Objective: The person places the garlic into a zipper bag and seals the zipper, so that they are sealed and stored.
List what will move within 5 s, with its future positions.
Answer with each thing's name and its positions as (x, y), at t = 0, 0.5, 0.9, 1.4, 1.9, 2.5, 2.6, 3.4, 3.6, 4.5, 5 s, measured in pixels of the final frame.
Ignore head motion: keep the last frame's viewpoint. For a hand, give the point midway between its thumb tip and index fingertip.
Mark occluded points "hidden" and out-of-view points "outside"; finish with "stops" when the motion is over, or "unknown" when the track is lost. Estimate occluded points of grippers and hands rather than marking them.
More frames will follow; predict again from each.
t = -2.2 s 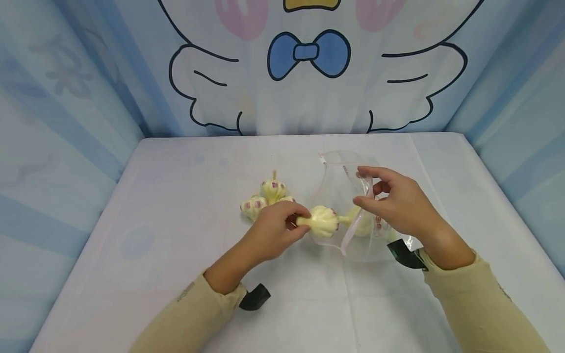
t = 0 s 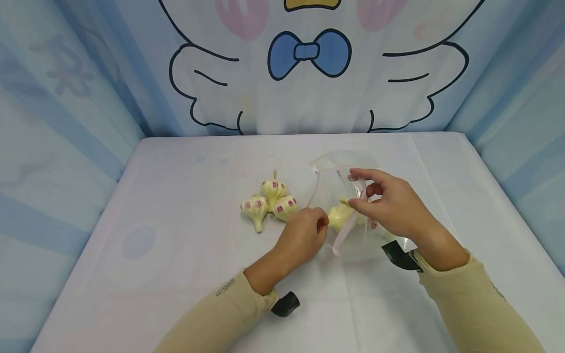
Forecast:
left hand: (328, 226) (329, 225) (330, 226) (334, 225) (335, 229) (333, 224) (332, 225) (279, 208) (270, 203) (260, 206) (255, 204)

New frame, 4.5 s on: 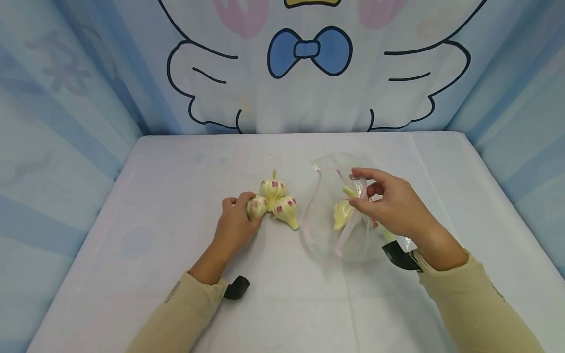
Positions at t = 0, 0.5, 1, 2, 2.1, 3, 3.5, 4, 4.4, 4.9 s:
garlic bulb: (257, 207) (255, 205) (262, 192) (312, 215) (314, 216) (327, 221) (334, 221) (338, 220) stops
left hand: (260, 206) (254, 204) (252, 191) (300, 218) (302, 219) (316, 222) (326, 223) (333, 225) (335, 227) (330, 227)

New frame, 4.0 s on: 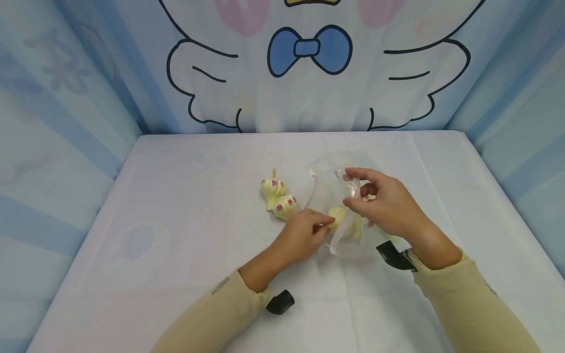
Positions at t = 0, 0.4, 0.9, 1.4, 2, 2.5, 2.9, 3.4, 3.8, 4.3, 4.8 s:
left hand: (333, 224) (335, 225) (330, 226) (335, 227) (333, 224) (304, 213) (291, 208) (292, 206) (293, 208) (292, 212) (281, 213)

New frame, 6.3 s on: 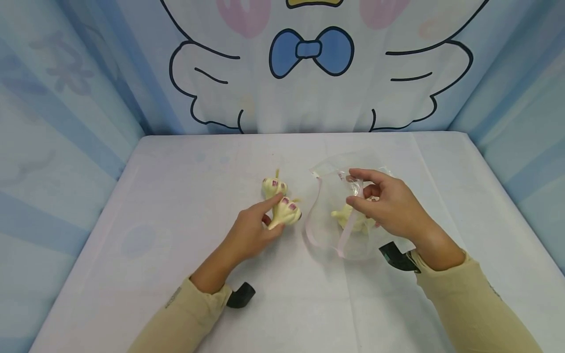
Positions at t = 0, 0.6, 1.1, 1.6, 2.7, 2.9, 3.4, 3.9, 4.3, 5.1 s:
garlic bulb: (287, 211) (297, 219) (294, 213) (300, 209) (329, 229) (334, 229) (337, 222) (339, 218) stops
left hand: (284, 209) (289, 219) (284, 216) (289, 213) (319, 229) (326, 229) (329, 222) (329, 219) (329, 221) (333, 230)

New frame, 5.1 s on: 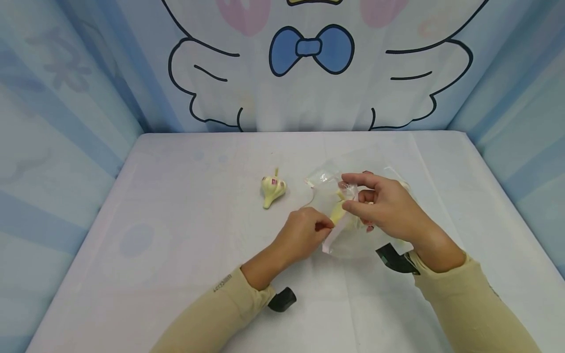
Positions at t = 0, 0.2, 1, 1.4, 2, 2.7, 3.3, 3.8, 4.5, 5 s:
garlic bulb: (342, 216) (350, 228) stops
left hand: (333, 229) (335, 229) (332, 229) (318, 222) (284, 194) (275, 182) (273, 185) (273, 187) (272, 188) (270, 190)

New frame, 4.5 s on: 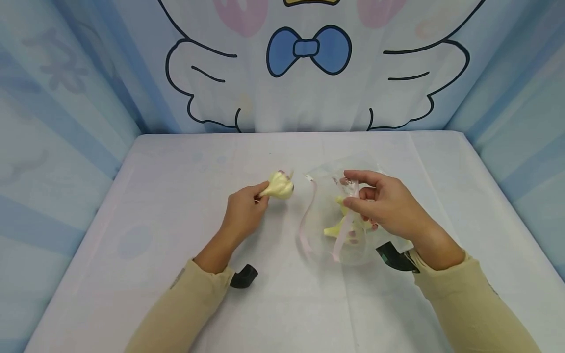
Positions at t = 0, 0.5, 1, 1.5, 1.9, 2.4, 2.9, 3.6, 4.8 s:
garlic bulb: (281, 185) (278, 184) (279, 190) (304, 214) (314, 217) (322, 221) (328, 218) (333, 226) (340, 231)
left hand: (270, 189) (267, 191) (266, 195) (289, 216) (301, 221) (309, 223) (314, 220) (322, 223) (327, 227)

